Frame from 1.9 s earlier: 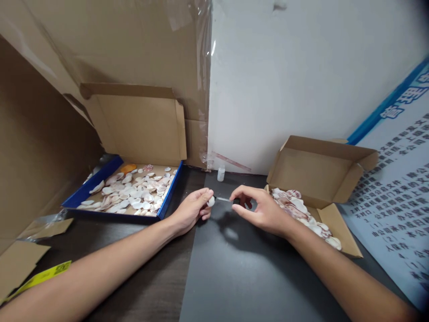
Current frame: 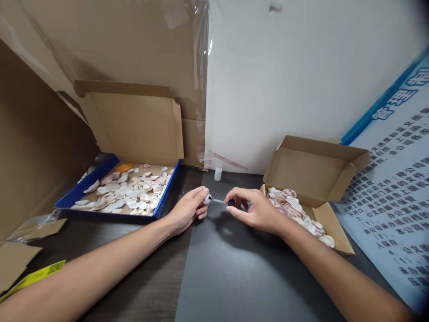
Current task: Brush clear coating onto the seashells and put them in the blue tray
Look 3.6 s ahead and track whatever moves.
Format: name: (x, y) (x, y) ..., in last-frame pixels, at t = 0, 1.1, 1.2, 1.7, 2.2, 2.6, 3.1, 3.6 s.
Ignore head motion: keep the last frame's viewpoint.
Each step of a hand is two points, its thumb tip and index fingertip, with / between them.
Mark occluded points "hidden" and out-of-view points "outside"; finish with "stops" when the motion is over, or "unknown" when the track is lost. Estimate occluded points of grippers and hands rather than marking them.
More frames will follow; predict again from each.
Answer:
small brush with black cap handle: (222, 201) (224, 198) (225, 198) (226, 197) (226, 196) (228, 195) (230, 191) (226, 196)
small white seashell: (207, 199) (215, 199) stops
left hand: (213, 189)/(205, 200) (216, 196)/(211, 201) stops
right hand: (230, 210)/(228, 206) (230, 207)/(228, 203) (230, 206)/(229, 202) (231, 205)/(230, 201) (232, 202)/(230, 199) (234, 199)/(231, 197) (235, 198)/(231, 196) (233, 203)/(229, 202)

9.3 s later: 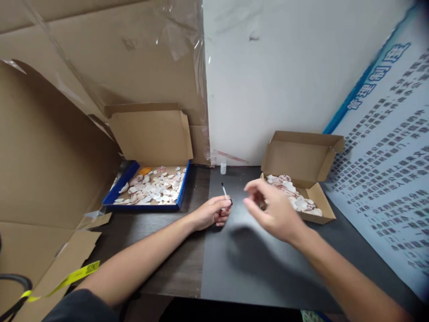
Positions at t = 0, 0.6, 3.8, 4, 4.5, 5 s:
small brush with black cap handle: (226, 194) (230, 196) hidden (235, 186) (233, 199) (235, 199)
right hand: (237, 203)/(239, 194) (235, 205)/(233, 203) unknown

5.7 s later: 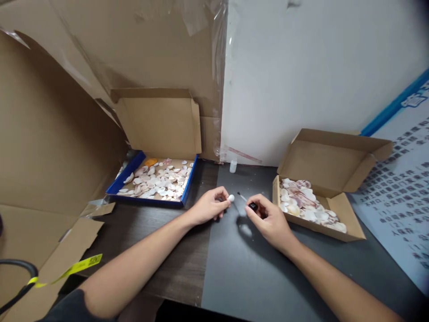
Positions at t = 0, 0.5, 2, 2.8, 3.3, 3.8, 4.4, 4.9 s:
small white seashell: (231, 198) (231, 194) (231, 193) (229, 191) (230, 191) (230, 192) (229, 192) (245, 194)
left hand: (236, 201)/(229, 204) (234, 198)/(228, 200) (233, 194)/(227, 199) (233, 193)/(226, 195) (231, 193)/(227, 196) (230, 194)/(226, 196) (230, 193)/(226, 195) (249, 196)/(245, 200)

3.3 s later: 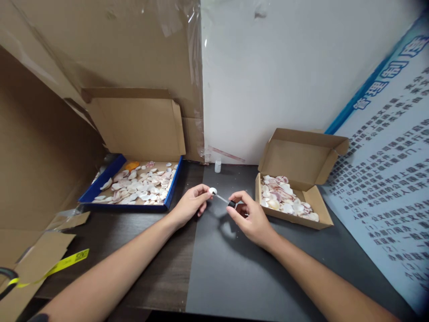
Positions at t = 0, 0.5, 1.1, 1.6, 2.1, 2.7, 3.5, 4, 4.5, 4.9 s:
small brush with black cap handle: (225, 200) (223, 202) (226, 201) (231, 206) (228, 205) (223, 205) stops
small white seashell: (213, 191) (214, 192) (212, 192) (227, 193) hidden hidden hidden hidden hidden hidden
left hand: (215, 193)/(211, 196) (214, 194)/(210, 196) (213, 193)/(210, 196) (230, 195)/(227, 199) (275, 196)/(276, 193) (155, 197)/(155, 179) (146, 188)/(154, 184) (153, 184)/(160, 182) unknown

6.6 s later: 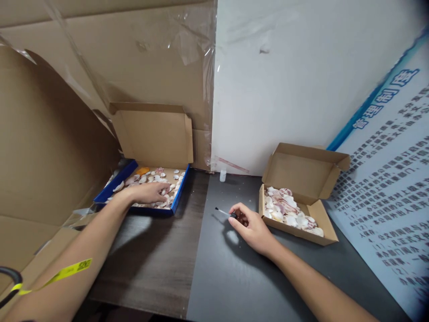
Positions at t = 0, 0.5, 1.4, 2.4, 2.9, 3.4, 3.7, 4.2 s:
small brush with black cap handle: (227, 213) (226, 213) (226, 214) (226, 214) (226, 214) (226, 214) (226, 213) (232, 205)
small white seashell: hidden hidden hidden hidden hidden hidden (175, 182) (214, 201)
right hand: (230, 220)/(231, 217) (230, 219)/(230, 218) (230, 220)/(230, 218) (230, 220)/(230, 218) (230, 220)/(230, 218) (230, 220)/(230, 218) (230, 219)/(231, 217) (237, 210)/(235, 206)

